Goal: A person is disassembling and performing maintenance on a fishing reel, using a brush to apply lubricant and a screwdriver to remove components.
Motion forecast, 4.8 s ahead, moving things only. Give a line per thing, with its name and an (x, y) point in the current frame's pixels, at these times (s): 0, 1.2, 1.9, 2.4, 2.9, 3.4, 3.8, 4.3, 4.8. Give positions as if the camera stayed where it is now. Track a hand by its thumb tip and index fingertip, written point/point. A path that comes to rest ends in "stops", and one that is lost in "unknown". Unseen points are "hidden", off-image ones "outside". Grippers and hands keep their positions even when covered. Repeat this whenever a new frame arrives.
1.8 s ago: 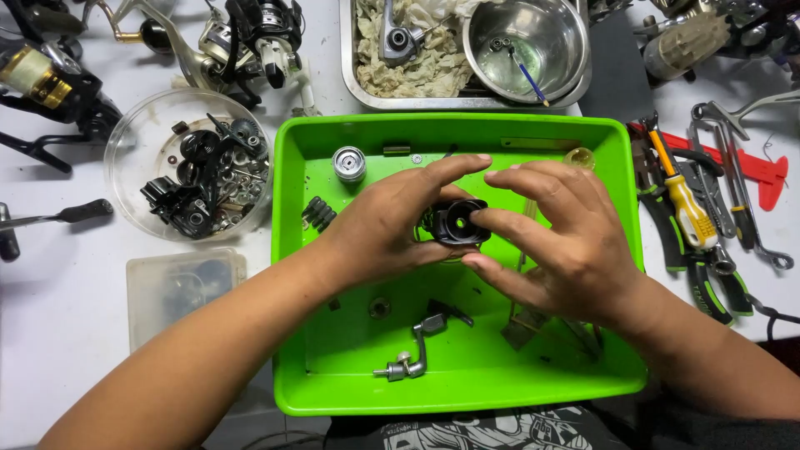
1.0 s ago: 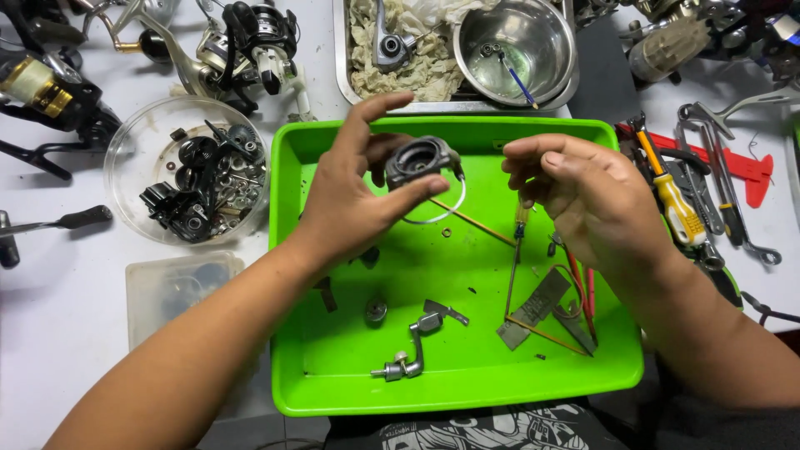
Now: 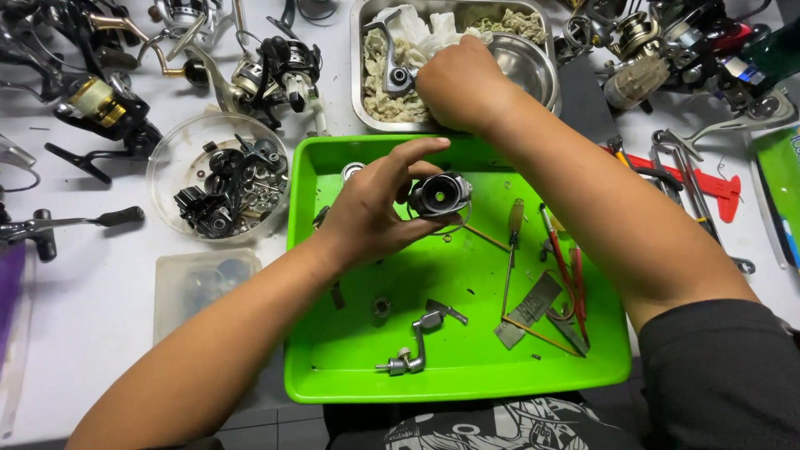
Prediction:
grey reel rotor with bail wire: (440, 196) (424, 157) (423, 156) (438, 177) (432, 168) (422, 167) (427, 169) (427, 176) (427, 181)
thin wooden stick: (474, 230) (474, 230) (474, 230) (474, 230) (474, 230) (474, 230) (469, 225) (568, 96) (537, 132)
left hand: (457, 224)/(444, 148) (424, 177)/(423, 137) (417, 168)/(420, 154) (424, 171)/(448, 173) (442, 214)/(431, 123) (442, 194)/(434, 132) (444, 195)/(434, 125) (448, 204)/(438, 115) (447, 206)/(440, 120)
right hand: (445, 94)/(446, 101) (432, 66)/(438, 54) (470, 165)/(472, 139) (475, 170)/(473, 153) (458, 180)/(462, 165) (489, 211)/(483, 194) (494, 240)/(490, 225) (527, 136)/(532, 122) (503, 162)/(511, 147)

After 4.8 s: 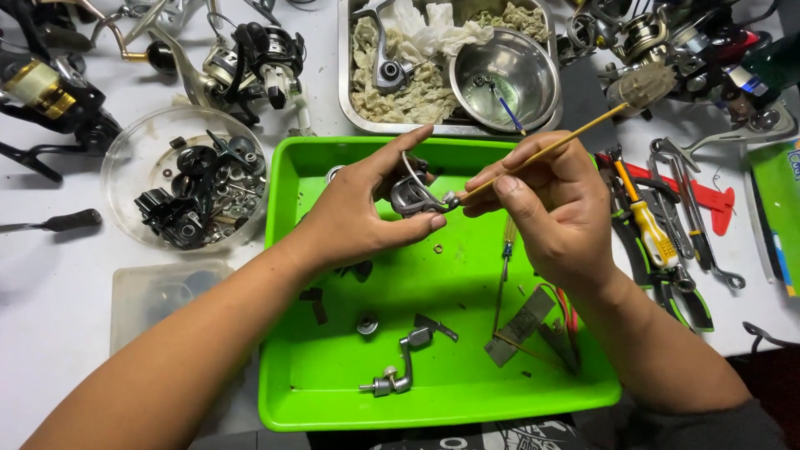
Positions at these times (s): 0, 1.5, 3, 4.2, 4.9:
thin wooden stick: (542, 153) (532, 158) (534, 163) (537, 164) (513, 195)
right hand: (502, 180)/(510, 164) (492, 183)/(504, 172) (492, 189)/(503, 176) (504, 174)/(499, 168) (482, 193)/(471, 188)

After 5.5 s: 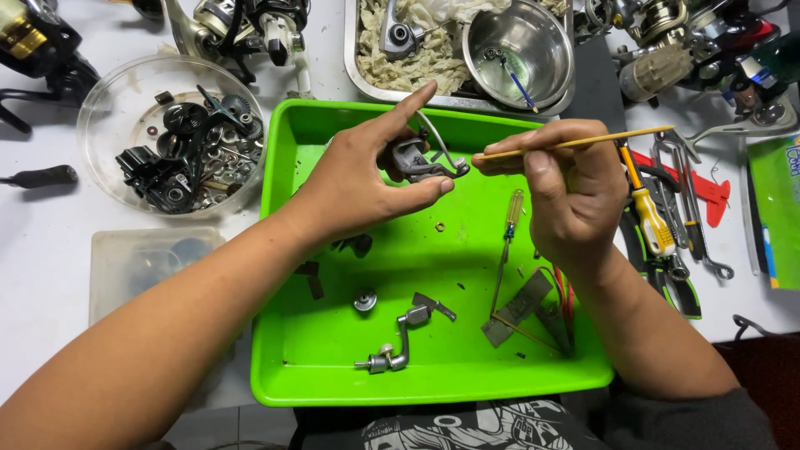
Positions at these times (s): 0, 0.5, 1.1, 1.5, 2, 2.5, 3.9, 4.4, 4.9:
thin wooden stick: (572, 143) (554, 161) (549, 167) (548, 170) (548, 168) (554, 149) (552, 152) (539, 159) (560, 139)
right hand: (534, 153)/(529, 144) (497, 169)/(508, 160) (495, 169)/(505, 161) (493, 173)/(502, 164) (494, 172)/(505, 164) (500, 162)/(513, 159) (500, 165)/(511, 160) (490, 171)/(497, 165) (506, 157)/(518, 152)

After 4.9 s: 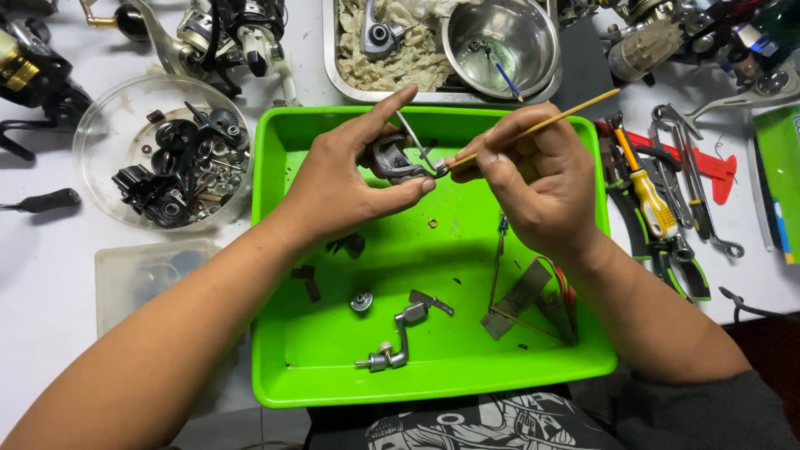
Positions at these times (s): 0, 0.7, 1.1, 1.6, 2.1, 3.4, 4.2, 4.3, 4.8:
grey reel rotor with bail wire: (398, 157) (400, 155) (404, 148) (403, 146) (407, 144) (412, 148) (401, 146) stops
thin wooden stick: (534, 129) (481, 143) (518, 153) (553, 146) (535, 98) (516, 141) (510, 104) (481, 129) (464, 204)
left hand: (427, 188)/(416, 88) (426, 184)/(416, 85) (427, 181)/(420, 88) (419, 180)/(412, 76) (421, 189)/(392, 122) (423, 186)/(396, 144) (418, 185)/(394, 100) (412, 174)/(391, 94) (414, 185)/(395, 85)
right hand: (481, 151)/(492, 144) (496, 180)/(474, 157) (500, 184)/(496, 182) (511, 171)/(506, 160) (472, 142)/(470, 135) (453, 175)/(451, 168) (504, 147)/(484, 116) (492, 182)/(480, 143) (480, 237)/(470, 202)

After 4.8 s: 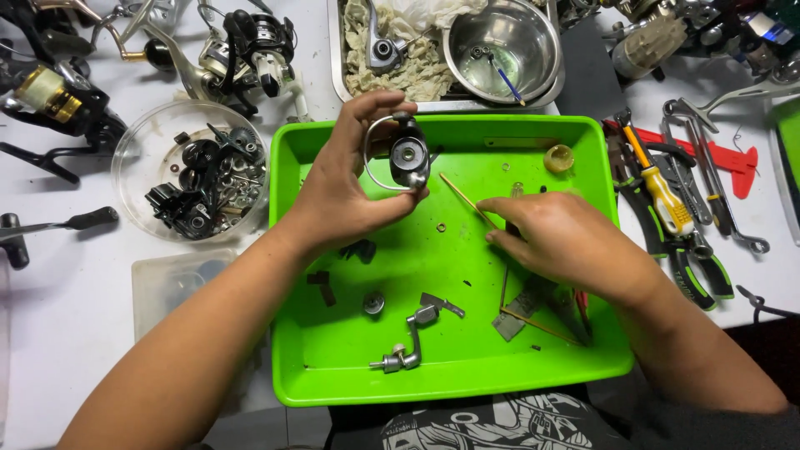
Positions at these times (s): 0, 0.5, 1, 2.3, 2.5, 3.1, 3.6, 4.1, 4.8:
grey reel rotor with bail wire: (408, 155) (413, 168) (403, 164) (380, 160) (366, 149) stops
yellow and orange screwdriver: (650, 172) (650, 172) (650, 172) (498, 202) (490, 198) (477, 199) (475, 203) (479, 210) (482, 203)
left hand: (422, 192)/(400, 100) (416, 199)/(424, 129) (419, 177)/(413, 123) (390, 162)/(372, 87) (368, 134)/(367, 86) (385, 130)/(374, 99) (390, 133)/(375, 120) (401, 142)/(371, 136) (407, 143)/(365, 142)
right hand: (492, 240)/(481, 206) (584, 162)/(575, 116) (704, 173)/(705, 132) (506, 234)/(504, 184) (496, 225)/(496, 183) (485, 225)/(478, 182) (483, 225)/(475, 185) (484, 226)/(464, 196) (477, 213)/(475, 189)

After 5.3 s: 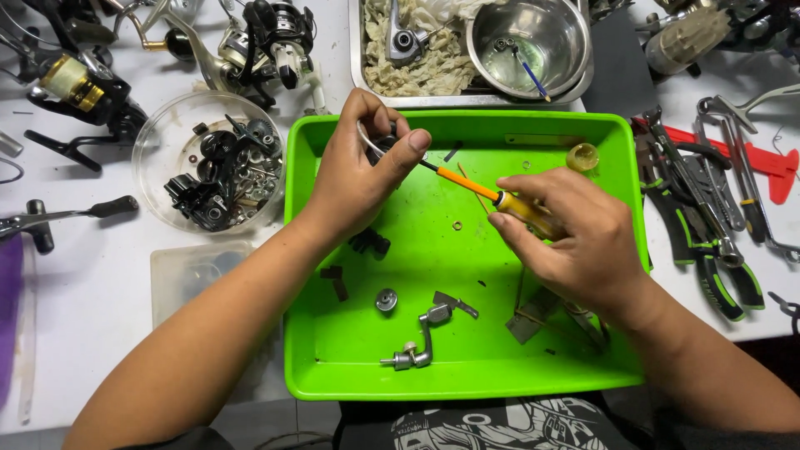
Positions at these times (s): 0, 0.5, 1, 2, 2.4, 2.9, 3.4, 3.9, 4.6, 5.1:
left hand: (422, 135)/(380, 134) (401, 120)/(383, 128) stops
right hand: (493, 218)/(502, 189) (511, 205)/(496, 183) (498, 222)/(500, 170) (503, 223)/(511, 152) (509, 215)/(511, 148) (522, 207)/(518, 160) (506, 225)/(509, 169) (518, 210)/(500, 164) (520, 209)/(505, 160) (505, 224)/(511, 148)

